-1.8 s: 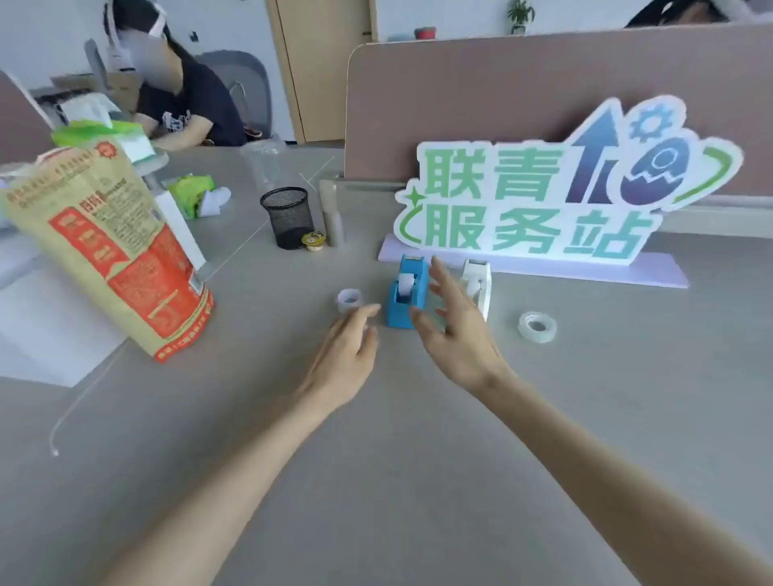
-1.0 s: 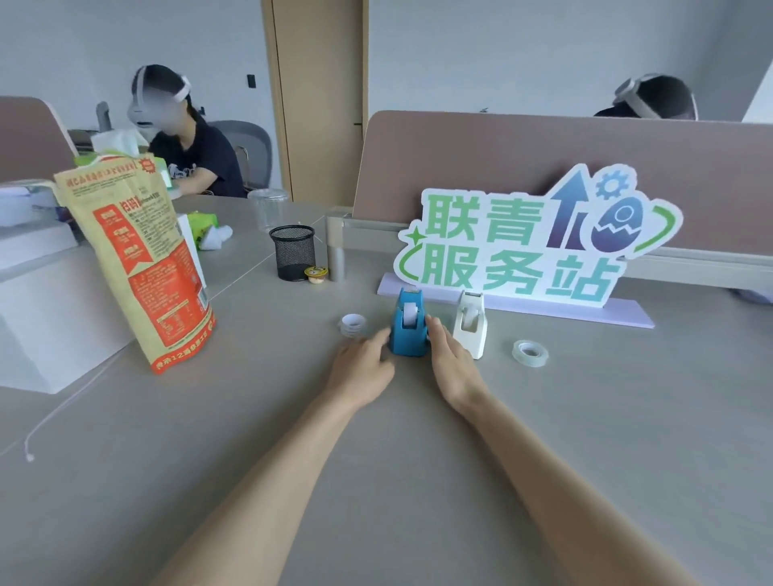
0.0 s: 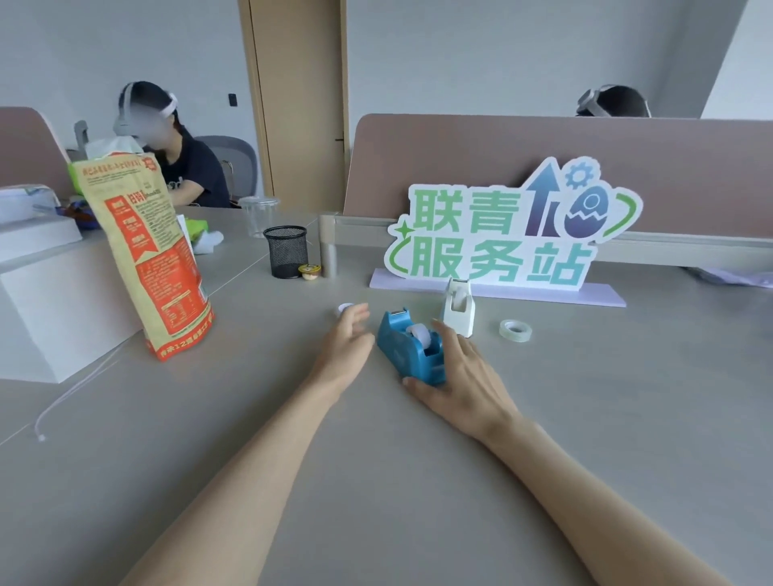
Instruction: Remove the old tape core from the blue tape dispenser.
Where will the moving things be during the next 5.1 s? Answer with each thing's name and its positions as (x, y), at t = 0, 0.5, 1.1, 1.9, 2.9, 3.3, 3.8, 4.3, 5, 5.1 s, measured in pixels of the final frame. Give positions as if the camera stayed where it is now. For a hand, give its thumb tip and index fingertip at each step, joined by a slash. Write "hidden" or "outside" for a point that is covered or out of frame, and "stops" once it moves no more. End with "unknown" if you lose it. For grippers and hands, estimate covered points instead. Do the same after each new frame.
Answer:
blue tape dispenser: (411, 348) (413, 355) (420, 369) (421, 370) (423, 358) stops
wide pale lavender empty tape core: (419, 335) (427, 336) (432, 345) (433, 347) (465, 334) (455, 376) (453, 378) (465, 371) (451, 392) (450, 396)
small white square spindle: hidden hidden hidden hidden (464, 338) (454, 378) (451, 380) (431, 382) (404, 390) (404, 390)
left hand: (366, 340)/(372, 307) (404, 373)/(380, 314) (399, 381)/(395, 340) (400, 376)/(399, 339) (404, 362)/(394, 327) (434, 373)/(430, 355) (461, 388)/(443, 367) (432, 385)/(436, 375) (381, 371)/(391, 365) (358, 353)/(362, 355)
right hand: (405, 380)/(430, 320) (434, 371)/(436, 330) (433, 340)/(424, 342) (456, 343)/(429, 347) (486, 336)/(472, 328) (460, 369)/(464, 370) (460, 376)/(465, 367) (460, 378)/(466, 367) (451, 395)/(439, 391) (442, 393)/(427, 385)

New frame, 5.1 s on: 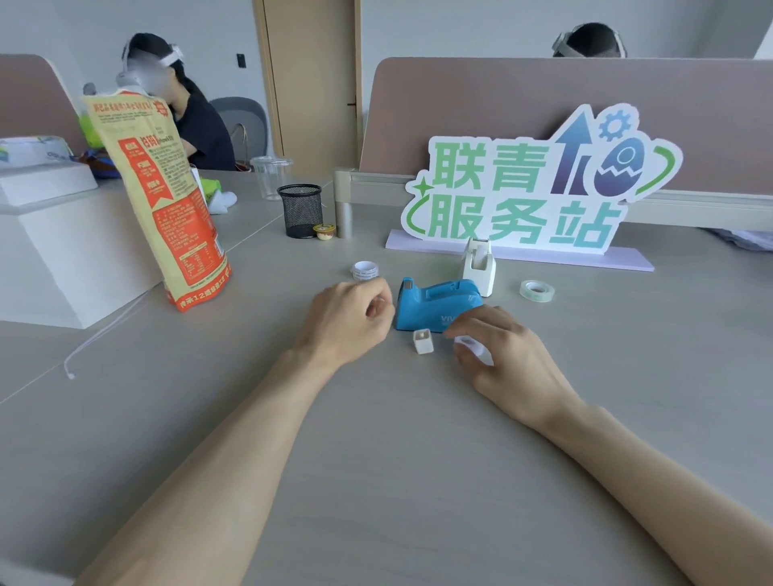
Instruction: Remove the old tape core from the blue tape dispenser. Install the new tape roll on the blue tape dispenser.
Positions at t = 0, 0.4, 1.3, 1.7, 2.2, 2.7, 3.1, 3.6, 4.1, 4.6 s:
clear tape roll with printed core: (365, 271) (365, 271) (467, 282) (483, 305) (491, 310) (485, 315) (485, 320) (499, 311) (491, 316) (490, 305)
small white square spindle: (423, 342) (423, 341) (496, 325) (495, 316) (497, 320) (489, 322) (484, 325) (502, 310) (493, 308) hidden
left hand: (377, 305)/(381, 308) (362, 280)/(363, 259) (442, 275)/(460, 290) (465, 302)/(479, 312) (476, 309)/(483, 313) (483, 328)/(490, 315) (486, 320)/(489, 306) (489, 336)/(487, 297) (491, 326)/(485, 303) (465, 302)/(482, 305)
right hand: (462, 345)/(447, 337) (425, 345)/(413, 330) (489, 337)/(502, 320) (497, 329)/(497, 313) (494, 330)/(501, 322) (501, 320)/(502, 317) (496, 324)/(489, 301) (513, 312)/(490, 309) (506, 311)/(492, 312) (501, 322)/(505, 297)

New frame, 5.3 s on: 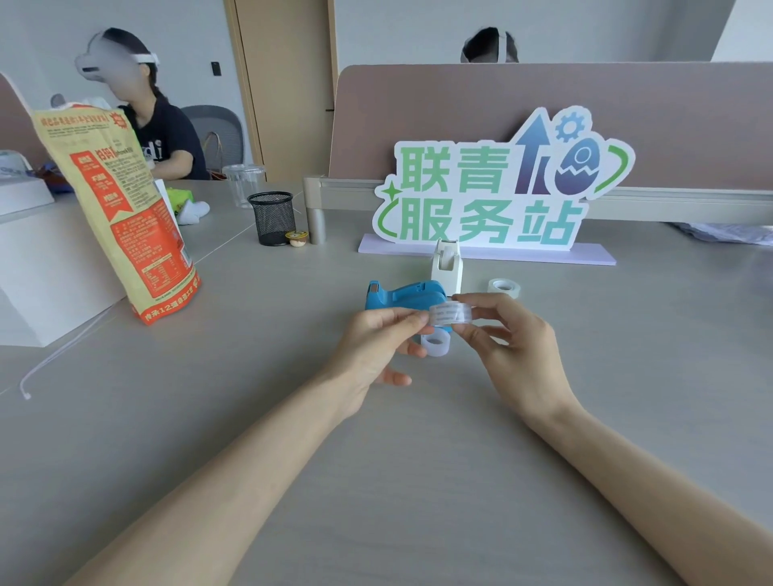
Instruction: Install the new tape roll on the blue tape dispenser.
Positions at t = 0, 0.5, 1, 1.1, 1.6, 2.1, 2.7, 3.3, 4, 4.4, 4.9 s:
clear tape roll with printed core: (449, 314) (449, 315) (447, 293) (446, 275) (425, 272) (425, 278) (424, 283) (418, 286) stops
left hand: (427, 311)/(435, 317) (425, 317)/(431, 322) (385, 278)/(387, 282) (383, 262)/(386, 265) (409, 259)/(409, 272) (404, 266)/(396, 279) (399, 279)/(397, 291) (398, 282)/(396, 292) (393, 284)/(391, 297) (383, 276)/(384, 283) (354, 269)/(357, 276)
right hand: (459, 321)/(456, 301) (456, 323)/(455, 304) (452, 299)/(453, 287) (450, 278)/(453, 271) (430, 275)/(427, 257) (433, 276)/(428, 263) (429, 281)/(426, 267) (434, 277)/(426, 284) (432, 287)/(422, 288) (417, 296)/(421, 263) (414, 298)/(422, 264)

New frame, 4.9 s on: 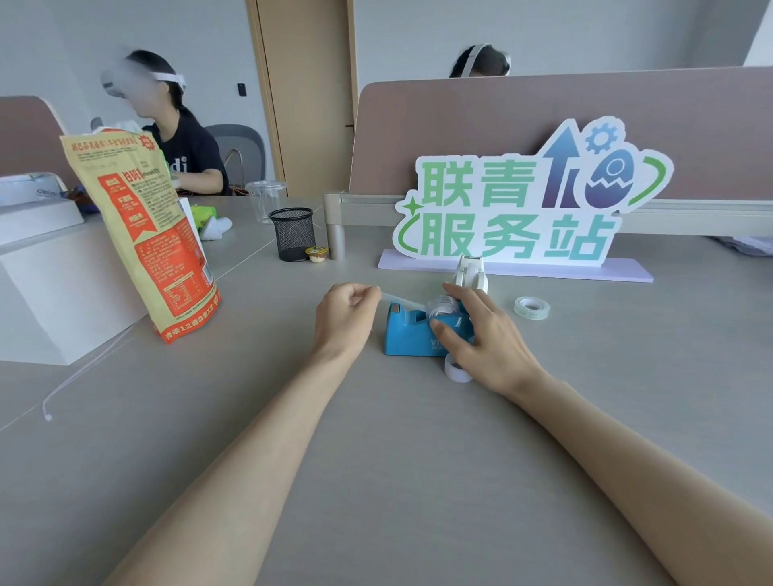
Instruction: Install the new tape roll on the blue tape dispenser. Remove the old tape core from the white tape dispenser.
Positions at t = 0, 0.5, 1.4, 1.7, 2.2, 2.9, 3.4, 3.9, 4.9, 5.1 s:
blue tape dispenser: (425, 333) (424, 332) (424, 332) (426, 331) (422, 327) (410, 314) (401, 283) stops
white tape dispenser: (471, 275) (471, 275) (471, 275) (471, 275) (471, 275) (471, 275) (471, 275) (471, 275) (471, 275) (454, 283)
wide pale lavender empty tape core: (457, 370) (457, 370) (457, 370) (457, 370) (457, 370) (457, 370) (457, 370) (457, 370) (363, 300) (367, 287)
clear tape roll with printed core: (442, 309) (442, 308) (442, 308) (440, 308) (429, 309) (411, 297) (402, 267) stops
left hand: (375, 288)/(378, 295) (360, 295)/(362, 300) (374, 335)/(370, 318) (391, 349)/(378, 314) (398, 327)/(382, 315) (403, 334)/(393, 302) (388, 295)/(379, 297) (401, 326)/(387, 300) (361, 304)/(356, 309) (366, 289)/(359, 282)
right hand: (438, 319)/(446, 283) (439, 319)/(446, 282) (438, 321)/(448, 285) (458, 325)/(451, 289) (463, 330)/(460, 322) (422, 324)/(425, 313) (410, 292)/(415, 284) (464, 334)/(453, 323) (465, 313)/(464, 296) (460, 298)/(469, 281)

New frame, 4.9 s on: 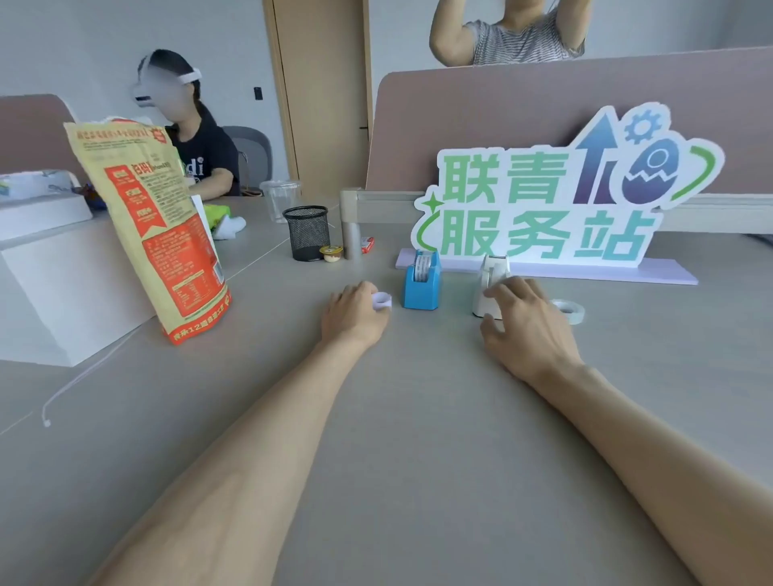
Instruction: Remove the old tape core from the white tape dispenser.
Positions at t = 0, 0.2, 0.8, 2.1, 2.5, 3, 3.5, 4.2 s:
white tape dispenser: (490, 285) (489, 285) (498, 288) (530, 400) (532, 401) (537, 398) (524, 358) (592, 378)
wide pale lavender empty tape core: (380, 301) (384, 288) stops
thin white empty tape core: hidden hidden hidden (535, 356) (530, 356) (532, 351) (541, 359) (525, 376)
small white square spindle: hidden hidden hidden hidden hidden hidden (531, 358) (513, 376)
left hand: (378, 305)/(373, 311) (383, 290)/(375, 283) (383, 315)/(379, 311) (502, 390)/(467, 314) (502, 396)/(471, 317) (493, 390)/(474, 341) (486, 358)/(459, 308) (516, 370)/(510, 366)
right hand: (492, 316)/(490, 298) (486, 300)/(495, 282) (485, 302)/(514, 270) (532, 367)/(519, 327) (530, 342)/(511, 344) (545, 339)/(524, 346) (551, 347)/(536, 341) (523, 372)/(523, 360)

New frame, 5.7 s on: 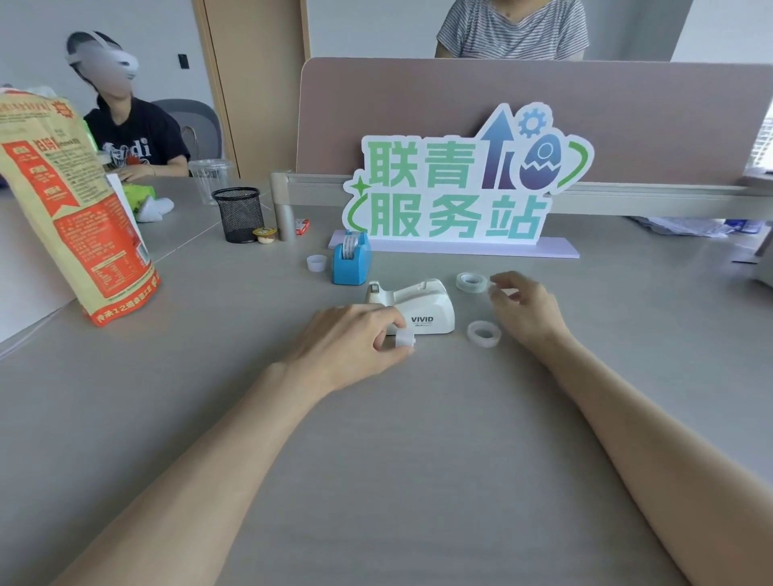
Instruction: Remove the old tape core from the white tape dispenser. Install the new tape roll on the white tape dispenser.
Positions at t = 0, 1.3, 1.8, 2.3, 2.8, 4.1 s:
greenish clear tape roll: (472, 282) (444, 300) (437, 303) (446, 305) (443, 305) (438, 308)
small white square spindle: (405, 338) (437, 306) (432, 304) (442, 308) (443, 311) (436, 315)
left hand: (411, 343)/(405, 326) (439, 313)/(432, 302) (436, 313)/(424, 307) (437, 304)/(434, 296) (440, 307)/(437, 289) (437, 309)/(431, 299)
right hand: (494, 287)/(489, 281) (461, 297)/(445, 310) (455, 304)/(441, 314) (463, 303)/(446, 301) (449, 319)/(446, 299) (447, 316)/(441, 301)

